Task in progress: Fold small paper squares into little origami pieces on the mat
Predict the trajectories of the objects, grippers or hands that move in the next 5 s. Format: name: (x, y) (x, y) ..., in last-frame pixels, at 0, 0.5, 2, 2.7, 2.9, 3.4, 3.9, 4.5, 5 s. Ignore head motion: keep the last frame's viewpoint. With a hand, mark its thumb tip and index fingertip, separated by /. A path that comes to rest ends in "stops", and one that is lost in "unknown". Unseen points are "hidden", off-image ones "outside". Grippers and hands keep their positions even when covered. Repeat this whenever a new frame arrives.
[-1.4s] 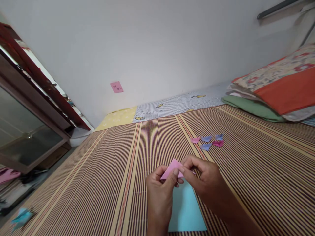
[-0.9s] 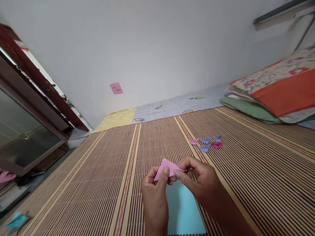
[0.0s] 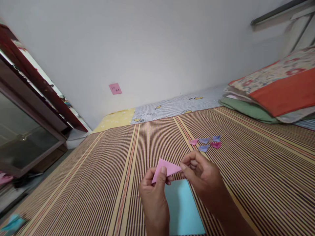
pink origami paper: (165, 169) (168, 170) (179, 174) (173, 169) (176, 172) (175, 175) (179, 178) (180, 182) (175, 175)
left hand: (163, 166)/(165, 177) (170, 167)/(171, 178) (188, 176)/(187, 181) (171, 168)/(176, 182) (173, 170)/(176, 180) (171, 170)/(174, 180) (176, 172)/(179, 184) (180, 177)/(181, 189) (172, 172)/(175, 179)
right hand: (181, 163)/(183, 165) (178, 169)/(178, 178) (180, 162)/(184, 173) (176, 172)/(183, 182) (175, 173)/(181, 184) (176, 173)/(177, 172) (175, 171)/(181, 179) (176, 174)/(180, 179) (176, 176)/(181, 182)

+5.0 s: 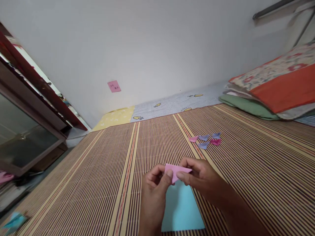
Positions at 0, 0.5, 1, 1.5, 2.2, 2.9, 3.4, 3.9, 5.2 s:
pink origami paper: (176, 172) (177, 172) (174, 170) (179, 169) (178, 174) (177, 174) (172, 172) (175, 174) (163, 165)
left hand: (173, 169)/(175, 176) (173, 168)/(176, 175) (169, 166)/(171, 176) (176, 168)/(177, 176) (174, 167)/(173, 181) (181, 180)/(176, 182) (177, 174)/(176, 182) (174, 176)/(174, 186) (166, 167)/(166, 174)
right hand: (176, 173)/(182, 179) (176, 173)/(184, 182) (185, 163)/(188, 172) (178, 176)/(183, 183) (185, 164)/(187, 172) (176, 159)/(179, 167) (170, 162)/(175, 171) (174, 164)/(180, 174) (171, 167)/(173, 174)

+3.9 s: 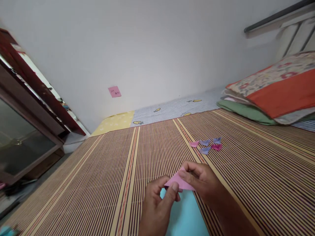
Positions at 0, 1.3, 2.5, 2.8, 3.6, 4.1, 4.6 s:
pink origami paper: (180, 182) (167, 172) (173, 169) (172, 168) (172, 182) (166, 178) (168, 175)
left hand: (178, 183)/(179, 195) (170, 174)/(170, 181) (167, 173)/(167, 188) (167, 172)/(170, 189) (168, 175)/(168, 184) (162, 172)/(162, 179) (165, 172)/(163, 177)
right hand: (178, 170)/(185, 181) (175, 174)/(177, 182) (177, 170)/(187, 180) (170, 172)/(173, 178) (171, 179)/(179, 190) (184, 159)/(182, 170) (171, 168)/(175, 177)

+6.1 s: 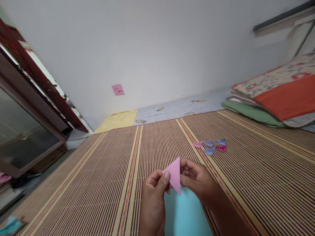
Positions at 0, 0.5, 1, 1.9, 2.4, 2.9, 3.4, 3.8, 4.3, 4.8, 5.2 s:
pink origami paper: (174, 174) (177, 180) (180, 171) (175, 174) (170, 172) (174, 176) (174, 177) (184, 178) (191, 182) (182, 173) (176, 180)
left hand: (169, 171)/(170, 180) (169, 170)/(172, 180) (167, 171)/(164, 169) (167, 175)/(171, 170) (168, 173)/(163, 168) (168, 172)/(164, 174) (170, 171)/(166, 167) (180, 174)/(177, 177) (181, 180)/(176, 185) (179, 176)/(178, 168) (165, 172)/(171, 169)
right hand: (174, 177)/(174, 174) (173, 177)/(169, 172) (180, 167)/(176, 165) (178, 169)/(172, 166) (177, 168)/(181, 166) (183, 169)/(173, 170) (184, 171)/(174, 166) (182, 168)/(181, 164) (180, 171)/(185, 167) (186, 167)/(182, 167) (180, 171)/(172, 172)

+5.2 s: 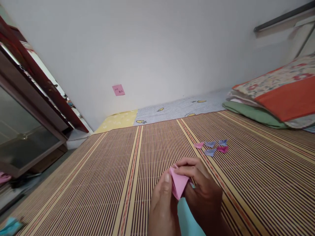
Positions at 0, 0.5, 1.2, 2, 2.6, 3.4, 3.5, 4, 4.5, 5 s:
pink origami paper: (179, 182) (179, 185) (169, 181) (171, 180) (170, 178) (172, 179) (172, 179) (172, 178) (174, 180) (178, 181)
left hand: (167, 173)/(173, 170) (169, 170)/(171, 164) (166, 169)/(165, 166) (161, 168)/(169, 163) (167, 170)/(169, 165) (167, 170)/(172, 166) (169, 170)/(173, 168) (168, 171)/(169, 171) (171, 171)/(173, 171) (178, 173)/(179, 181)
right hand: (182, 172)/(174, 174) (173, 174)/(173, 174) (170, 172)/(167, 174) (173, 170)/(172, 175) (174, 168)/(173, 170) (173, 168)/(174, 175) (174, 169)/(175, 176) (175, 170)/(176, 177) (173, 170)/(176, 180) (177, 168)/(178, 177)

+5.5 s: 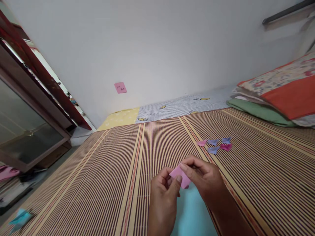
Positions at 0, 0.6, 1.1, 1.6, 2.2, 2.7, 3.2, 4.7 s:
pink origami paper: (181, 176) (176, 172) (175, 171) (176, 171) (178, 173) (174, 172) (176, 172) (183, 177)
left hand: (184, 173)/(183, 179) (171, 166)/(175, 168) (170, 166)/(177, 169) (176, 167)/(179, 164) (175, 167)/(182, 170) (176, 168)/(178, 164) (179, 169)/(181, 167) (178, 169)/(180, 188)
right hand: (180, 164)/(181, 172) (180, 165)/(179, 169) (179, 165)/(176, 163) (180, 166)/(176, 164) (181, 165)/(175, 164) (181, 166)/(175, 168) (182, 168)/(180, 173) (179, 167)/(177, 159)

